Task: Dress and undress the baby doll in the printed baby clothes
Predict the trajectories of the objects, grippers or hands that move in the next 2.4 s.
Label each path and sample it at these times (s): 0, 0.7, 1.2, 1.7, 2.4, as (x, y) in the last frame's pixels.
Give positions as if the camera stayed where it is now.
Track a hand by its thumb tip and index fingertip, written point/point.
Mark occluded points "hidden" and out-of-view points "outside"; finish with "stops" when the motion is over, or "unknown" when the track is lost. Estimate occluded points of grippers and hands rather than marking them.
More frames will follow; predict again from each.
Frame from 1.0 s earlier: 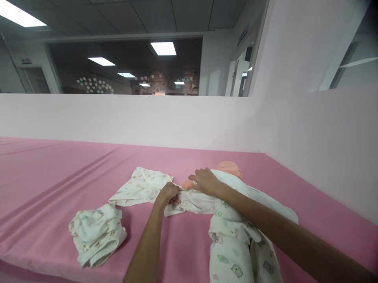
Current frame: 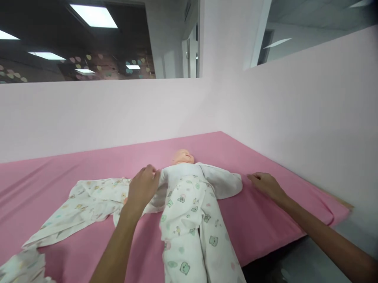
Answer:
green-print baby shirt: (221, 182) (232, 178) (228, 185) stops
left hand: (157, 172)/(156, 176) (205, 174)/(204, 166) (215, 178)/(218, 174) (223, 177)/(221, 174) (221, 173)/(223, 168)

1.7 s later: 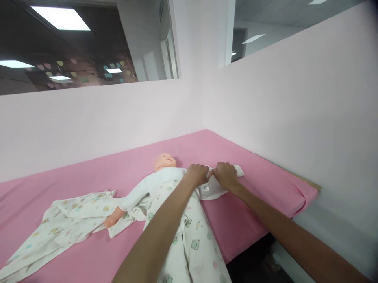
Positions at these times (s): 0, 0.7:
right hand: (216, 169)/(218, 172) (221, 173)/(223, 177)

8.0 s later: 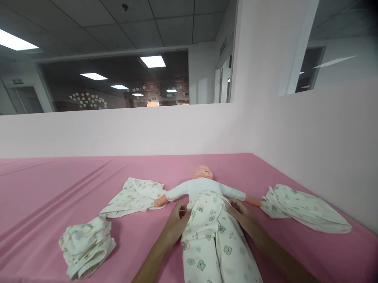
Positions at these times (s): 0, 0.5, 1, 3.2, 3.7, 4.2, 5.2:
green-print baby pants: (215, 236) (217, 246) (219, 251) hidden hidden outside (237, 182)
left hand: (194, 208)/(192, 210) (203, 237)/(195, 229) (209, 282)/(197, 235) unknown
right hand: (227, 205)/(224, 202) (227, 220)/(231, 219) (244, 269)/(234, 219) unknown

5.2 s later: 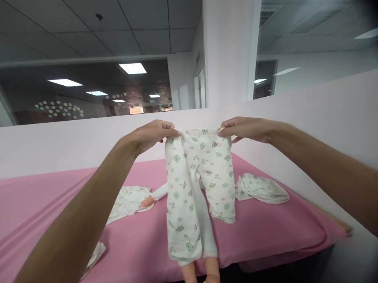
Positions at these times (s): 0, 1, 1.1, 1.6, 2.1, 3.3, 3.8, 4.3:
green-print baby pants: (196, 173) (196, 150) (197, 149) (204, 184) (203, 174) (207, 211) hidden hidden
left hand: (182, 136)/(172, 140) (179, 121)/(163, 122) (181, 121)/(167, 123) (203, 122)/(199, 127) (202, 130)/(188, 121) (202, 180)/(198, 181) (175, 198)/(174, 205) (161, 213)/(161, 219)
right hand: (218, 138)/(227, 139) (219, 123)/(237, 123) (218, 120)/(233, 122) (192, 138)/(198, 138) (202, 132)/(205, 129) (195, 222)/(192, 193) unknown

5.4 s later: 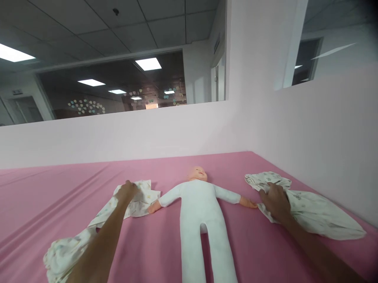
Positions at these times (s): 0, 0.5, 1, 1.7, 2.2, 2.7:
yellow-print baby shirt: (135, 200) (112, 166) (142, 204) (145, 241) outside (149, 234)
left hand: (134, 187)/(132, 186) (106, 134)/(103, 143) (134, 148)/(124, 137) (107, 189)/(119, 187) (73, 240)/(83, 247) unknown
right hand: (263, 190)/(268, 183) (246, 183)/(247, 176) (164, 179)/(167, 168) (198, 193)/(201, 203) (207, 253)/(221, 260) (171, 179)/(173, 179)

